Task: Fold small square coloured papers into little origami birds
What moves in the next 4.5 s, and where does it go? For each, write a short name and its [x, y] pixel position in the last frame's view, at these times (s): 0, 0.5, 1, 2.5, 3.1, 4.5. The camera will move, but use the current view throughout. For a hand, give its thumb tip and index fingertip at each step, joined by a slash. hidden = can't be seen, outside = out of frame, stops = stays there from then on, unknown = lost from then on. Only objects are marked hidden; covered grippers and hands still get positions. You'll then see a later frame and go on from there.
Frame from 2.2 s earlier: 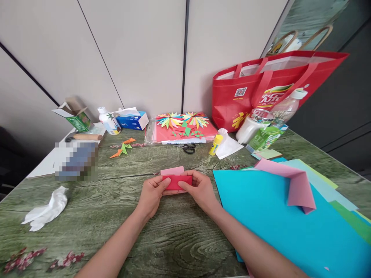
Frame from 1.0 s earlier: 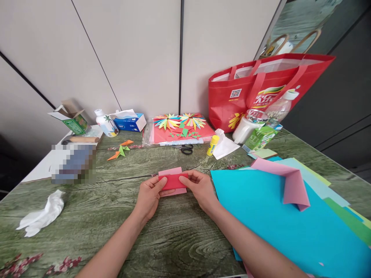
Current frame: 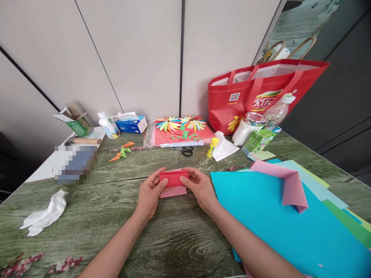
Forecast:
small red square paper: [174, 179] [172, 172] [172, 172] [165, 176] [168, 175] [173, 186]
left hand: [168, 179]/[166, 168] [170, 184]/[163, 164] [170, 183]/[158, 159] [162, 177]/[159, 177] [160, 176]/[159, 174] [173, 184]/[178, 183]
right hand: [181, 178]/[183, 171] [179, 186]/[180, 174] [181, 182]/[180, 166] [175, 188]/[177, 184] [178, 185]/[179, 181] [185, 174]/[184, 178]

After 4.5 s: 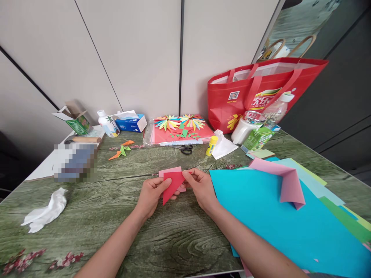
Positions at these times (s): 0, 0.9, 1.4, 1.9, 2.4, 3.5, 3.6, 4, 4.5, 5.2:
small red square paper: [172, 183] [177, 184] [177, 181] [178, 180] [177, 177] [172, 178] [172, 178] [173, 175] [174, 183] [170, 179]
left hand: [172, 181]/[177, 181] [167, 185]/[172, 186] [169, 184]/[168, 182] [166, 177]/[166, 177] [163, 175]/[163, 174] [172, 180]/[171, 184] [171, 180]/[171, 184] [167, 175]/[172, 181] [166, 176]/[168, 177] [165, 176]/[164, 173]
right hand: [184, 172]/[183, 175] [185, 179]/[186, 181] [182, 183]/[184, 179] [180, 177]/[180, 180] [181, 176]/[180, 177] [187, 171]/[189, 163] [188, 171]/[189, 164] [191, 167]/[188, 163] [183, 178]/[182, 163] [176, 187]/[173, 182]

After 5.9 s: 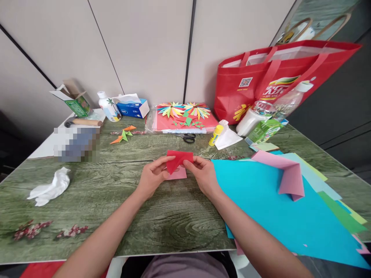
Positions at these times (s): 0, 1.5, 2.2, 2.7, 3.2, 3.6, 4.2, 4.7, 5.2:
small red square paper: [178, 159] [175, 165] [175, 168] stops
left hand: [173, 174]/[175, 159] [172, 167]/[168, 167] [170, 164]/[171, 162] [170, 164]/[171, 163] [170, 164]/[170, 163] [169, 164]/[170, 163] [170, 164]/[170, 163] [169, 164]/[170, 162] [171, 165]/[170, 159]

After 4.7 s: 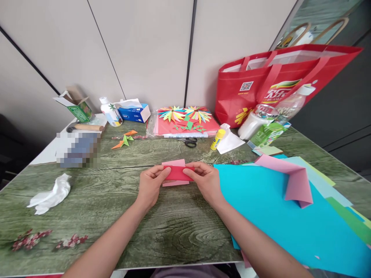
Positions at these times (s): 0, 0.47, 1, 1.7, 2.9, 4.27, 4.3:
small red square paper: [177, 174] [178, 174] [178, 179] [181, 177] [183, 185] [181, 176] [181, 175]
left hand: [172, 170]/[172, 168] [173, 171]/[172, 165] [176, 175]/[178, 172] [174, 174]/[176, 172] [173, 174]/[175, 177] [184, 180]/[185, 182] [184, 180]/[185, 183]
right hand: [185, 170]/[186, 167] [185, 170]/[185, 168] [183, 173]/[183, 171] [177, 182]/[179, 172] [189, 167]/[183, 176] [182, 173]/[182, 169] [182, 173]/[182, 169]

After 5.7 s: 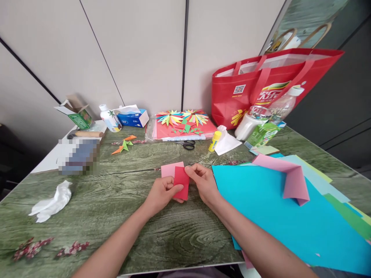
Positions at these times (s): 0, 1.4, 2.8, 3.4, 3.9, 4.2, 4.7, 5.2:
small red square paper: [181, 183] [169, 177] [171, 175] [171, 181] [178, 182] [178, 179] [177, 183] [177, 183]
left hand: [188, 186]/[184, 189] [160, 167]/[158, 168] [172, 176]/[167, 159] [173, 176]/[172, 169] [172, 180]/[178, 175] [169, 182]/[181, 175] [177, 178]/[179, 179] [179, 181]/[179, 178]
right hand: [187, 168]/[189, 175] [184, 171]/[184, 173] [175, 186]/[172, 171] [177, 179]/[174, 175] [186, 167]/[182, 169] [183, 172]/[182, 166] [181, 178]/[181, 171] [180, 179]/[180, 171]

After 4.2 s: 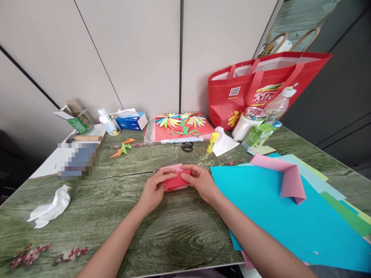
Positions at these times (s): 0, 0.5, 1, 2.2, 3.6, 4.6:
left hand: [167, 183]/[179, 176] [176, 180]/[178, 181] [177, 183]/[178, 180] [171, 176]/[172, 172] [171, 176]/[172, 172] [173, 178]/[172, 175]
right hand: [182, 174]/[180, 167] [179, 180]/[179, 172] [178, 181]/[179, 172] [180, 176]/[179, 174] stops

